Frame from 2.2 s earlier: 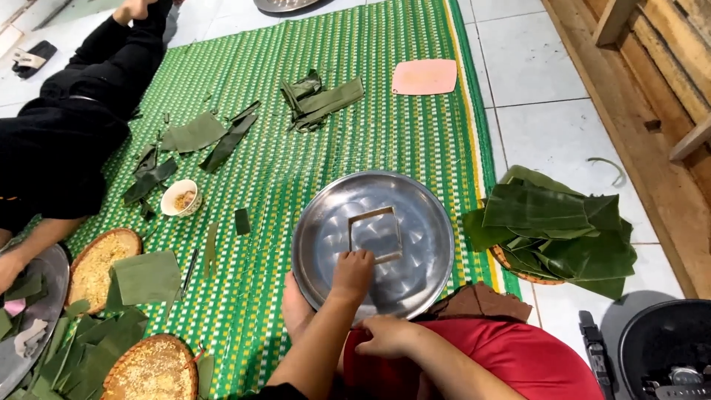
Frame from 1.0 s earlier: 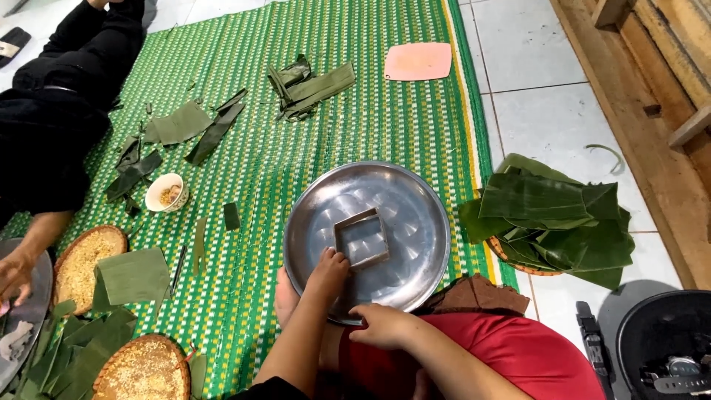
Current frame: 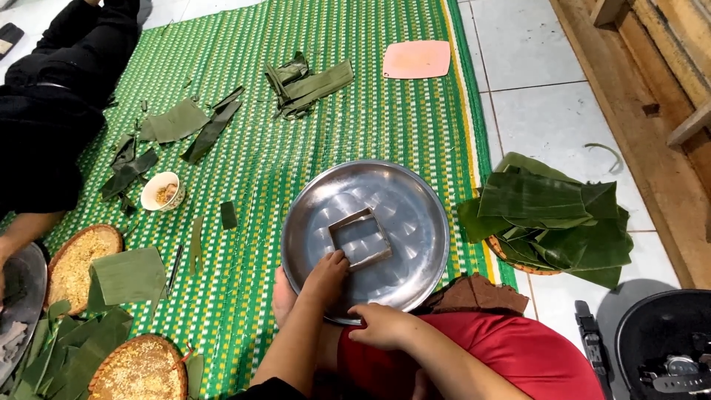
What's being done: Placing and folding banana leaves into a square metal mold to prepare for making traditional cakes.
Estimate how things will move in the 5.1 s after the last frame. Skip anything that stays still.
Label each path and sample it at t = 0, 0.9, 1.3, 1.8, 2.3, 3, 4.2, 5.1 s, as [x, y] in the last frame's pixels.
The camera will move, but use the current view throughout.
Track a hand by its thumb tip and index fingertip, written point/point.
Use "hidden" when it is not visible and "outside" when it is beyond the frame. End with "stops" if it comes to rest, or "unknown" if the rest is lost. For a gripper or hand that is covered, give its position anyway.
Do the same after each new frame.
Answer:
light green banana leaf strip: [475, 221] [475, 221] [475, 221] [475, 221] [475, 221] [475, 221] [435, 198] [440, 208]
broad dark green banana leaf: [531, 198] [531, 198] [531, 198] [531, 198] [523, 193] [513, 203] stops
left hand: [346, 274]/[347, 266] [329, 304]/[318, 281] [336, 318]/[330, 298] [335, 323]/[335, 303] stops
right hand: [356, 336]/[353, 313] [376, 289]/[372, 266] [496, 214]/[500, 207] [512, 218]/[508, 222] [530, 206]/[526, 207] [477, 224]/[469, 229] [473, 182]/[479, 202] [442, 208]/[448, 202]

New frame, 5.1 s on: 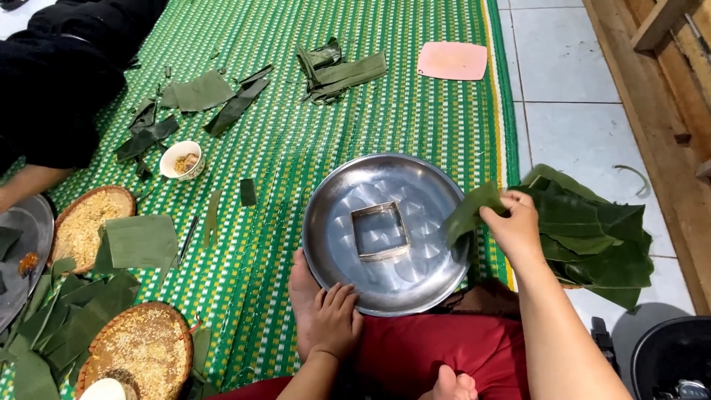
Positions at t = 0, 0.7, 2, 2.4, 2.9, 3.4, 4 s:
light green banana leaf strip: [473, 211] [453, 225] [383, 252] [381, 255] [402, 226] [533, 205] [591, 225]
broad dark green banana leaf: [561, 212] [561, 212] [561, 212] [561, 212] [561, 212] [561, 212] [540, 211]
right hand: [483, 211]/[487, 206] [481, 199]/[470, 207] [397, 231]/[402, 198] [395, 235]/[398, 202] [418, 220]/[428, 183] [568, 201]/[562, 192] [490, 230]/[520, 207]

